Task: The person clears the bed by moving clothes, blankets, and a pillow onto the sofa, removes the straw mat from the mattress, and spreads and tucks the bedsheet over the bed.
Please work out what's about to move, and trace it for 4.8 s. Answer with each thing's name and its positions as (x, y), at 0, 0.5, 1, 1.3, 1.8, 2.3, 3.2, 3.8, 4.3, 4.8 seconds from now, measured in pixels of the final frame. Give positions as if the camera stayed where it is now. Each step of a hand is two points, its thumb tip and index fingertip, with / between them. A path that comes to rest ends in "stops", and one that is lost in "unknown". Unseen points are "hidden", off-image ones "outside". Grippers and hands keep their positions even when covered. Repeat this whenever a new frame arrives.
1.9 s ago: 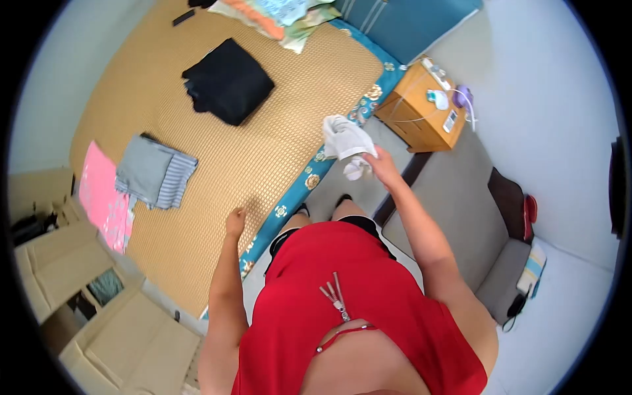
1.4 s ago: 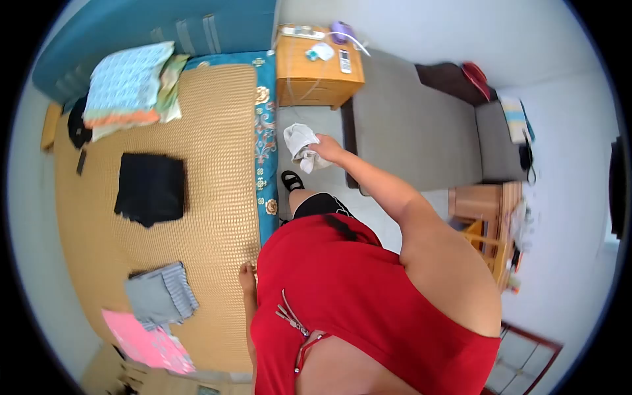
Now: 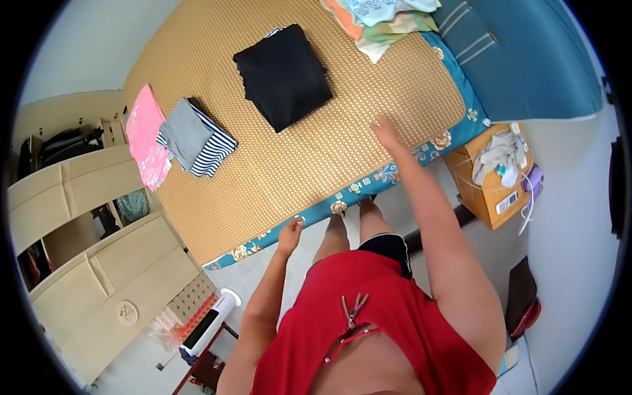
stack of folded black clothes: (283, 77) (283, 77) (283, 75) (280, 74) (283, 77) (327, 130) (345, 159) (347, 193) (354, 218) (408, 271)
left hand: (302, 223)/(300, 220) (296, 118)/(283, 105) (292, 89)/(271, 79) (286, 88)/(267, 79) (287, 90)/(270, 79) (330, 162)/(319, 136) (319, 153)/(318, 158) (329, 177)/(331, 183) (337, 207)/(340, 215) (418, 259)/(407, 252)
right hand: (371, 126)/(377, 118) (337, 91)/(341, 90) (319, 82)/(323, 85) (306, 80)/(323, 79) (309, 86)/(312, 87) (357, 165)/(355, 163) (391, 146)/(386, 150) (392, 191)/(373, 195) (398, 220)/(377, 217) (444, 291)/(431, 279)

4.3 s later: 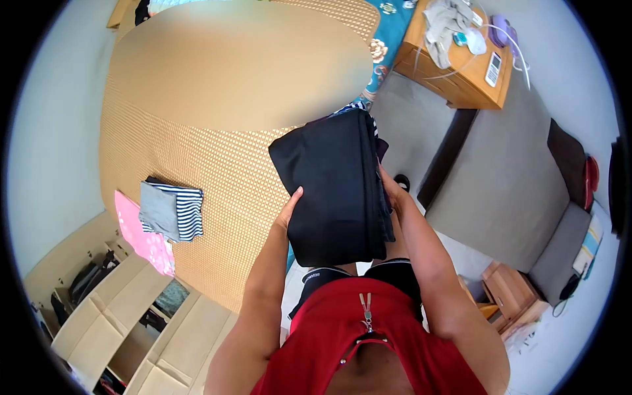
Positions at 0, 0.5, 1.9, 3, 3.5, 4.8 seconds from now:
stack of folded black clothes: (333, 188) (440, 209) (494, 189) stops
left hand: (301, 187)/(316, 193) (433, 187)/(419, 188) (400, 250)/(390, 240) (311, 327)/(313, 322) (264, 296)/(265, 291) (184, 226)/(176, 227)
right hand: (377, 157)/(357, 171) (491, 206)/(469, 202) (469, 228)/(476, 215) (298, 277)/(300, 271) (198, 207)/(202, 195) (187, 217)/(194, 210)

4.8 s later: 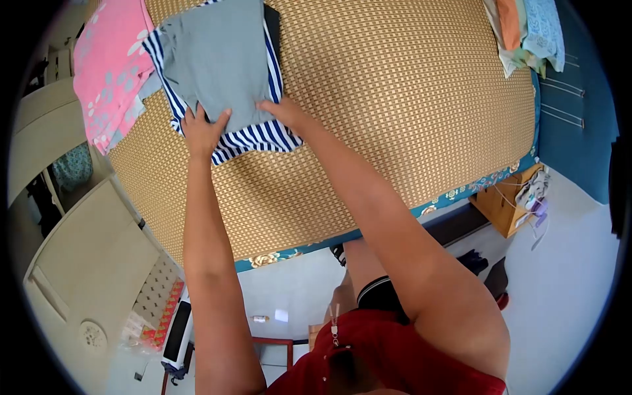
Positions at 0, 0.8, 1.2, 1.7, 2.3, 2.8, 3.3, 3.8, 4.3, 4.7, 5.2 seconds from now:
stack of gray and striped clothes: (223, 77) (301, 201) (300, 209) (302, 259) (363, 300) (416, 311) (445, 304) (443, 294) stops
left hand: (230, 113)/(201, 100) (283, 232)/(252, 206) (282, 251)/(269, 226) (286, 292)/(286, 281) (372, 324)/(366, 320) (436, 341)/(430, 333) (457, 332)/(461, 319) (388, 309)/(383, 301) (341, 345)/(334, 337) (297, 345)/(290, 338) (254, 338)/(248, 331)
right hand: (260, 107)/(264, 102) (338, 238)/(332, 224) (334, 253)/(325, 243) (341, 306)/(330, 293) (392, 342)/(384, 336) (422, 355)/(419, 349) (436, 338)/(433, 336) (404, 328)/(406, 322) (423, 317)/(426, 311) (387, 321)/(390, 313) (347, 313)/(352, 304)

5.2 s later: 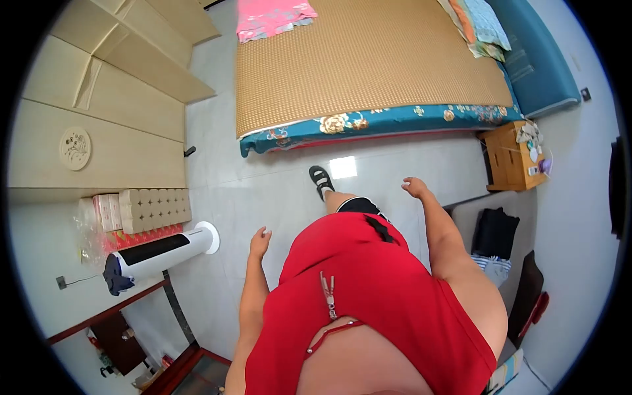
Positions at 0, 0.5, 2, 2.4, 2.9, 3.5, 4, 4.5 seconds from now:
pink floral blanket: (273, 16) (273, 16) (273, 16) (268, 13) (266, 33) (198, 69) (195, 117) (267, 216)
left hand: (271, 232)/(265, 227) (229, 221)/(226, 222) (162, 114)/(163, 117) (170, 99)/(172, 103) (175, 95)/(177, 97) (178, 93)/(186, 103) (188, 87)/(198, 93) (261, 158)/(269, 154)
right hand: (402, 187)/(405, 180) (284, 104)/(286, 100) (252, 37)/(259, 44) (263, 22)/(265, 29) (269, 55)/(275, 61) (190, 80)/(196, 81) (166, 117)/(179, 113) (253, 256)/(263, 250)

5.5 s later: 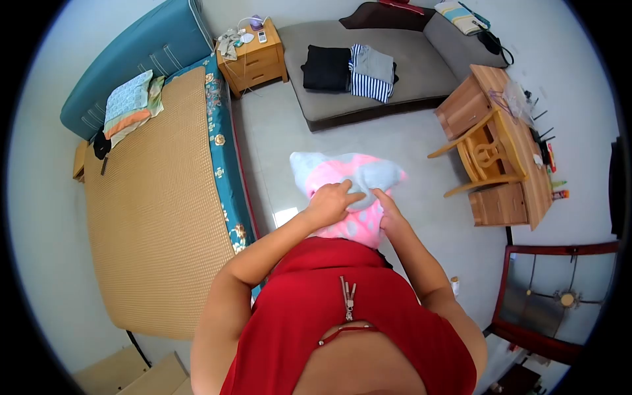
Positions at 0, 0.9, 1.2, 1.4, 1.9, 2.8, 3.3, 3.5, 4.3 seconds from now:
pink floral blanket: (346, 195) (361, 48) (350, 55) stops
pillow with blue bunny-print cover: (132, 105) (132, 105) (132, 105) (132, 105) (132, 105) (147, 106) (143, 100) (153, 94) (183, 92)
left hand: (347, 209)/(362, 197) (241, 212)/(237, 216) (198, 168)/(196, 169) (183, 151)/(182, 153) (208, 185)/(211, 192) (191, 125)/(195, 131) (190, 121)/(194, 127) (184, 122)/(186, 127) (174, 89)/(164, 86)
right hand: (371, 188)/(364, 183) (355, 41)/(357, 45) (292, 75)/(295, 79) (257, 73)/(260, 76) (185, 81)/(186, 83) (159, 109)/(160, 110) (167, 103)/(167, 104) (186, 100)/(186, 102) (223, 72)/(223, 69)

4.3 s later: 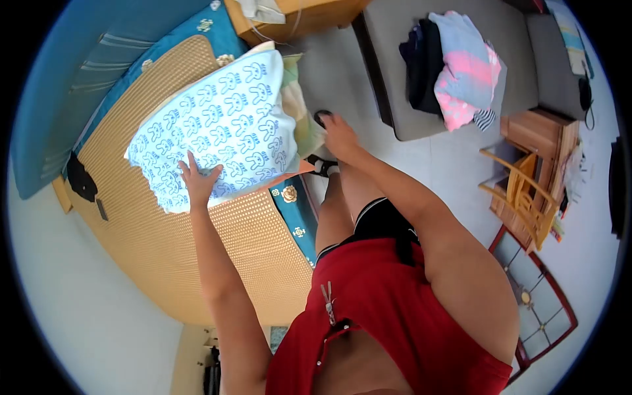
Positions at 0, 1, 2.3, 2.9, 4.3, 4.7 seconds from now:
pillow with blue bunny-print cover: (219, 130) (228, 130) (220, 134) (194, 137) (213, 122) (215, 135)
left hand: (223, 167)/(189, 152) (222, 159)/(193, 148) (221, 160)/(188, 149) (220, 182)/(227, 167) (228, 155)/(236, 145) (220, 133)/(229, 123)
right hand: (327, 132)/(323, 118) (300, 94)/(302, 72) (215, 62)/(222, 42) (227, 99)/(245, 97) (260, 113)/(264, 111) (262, 123)/(263, 117)

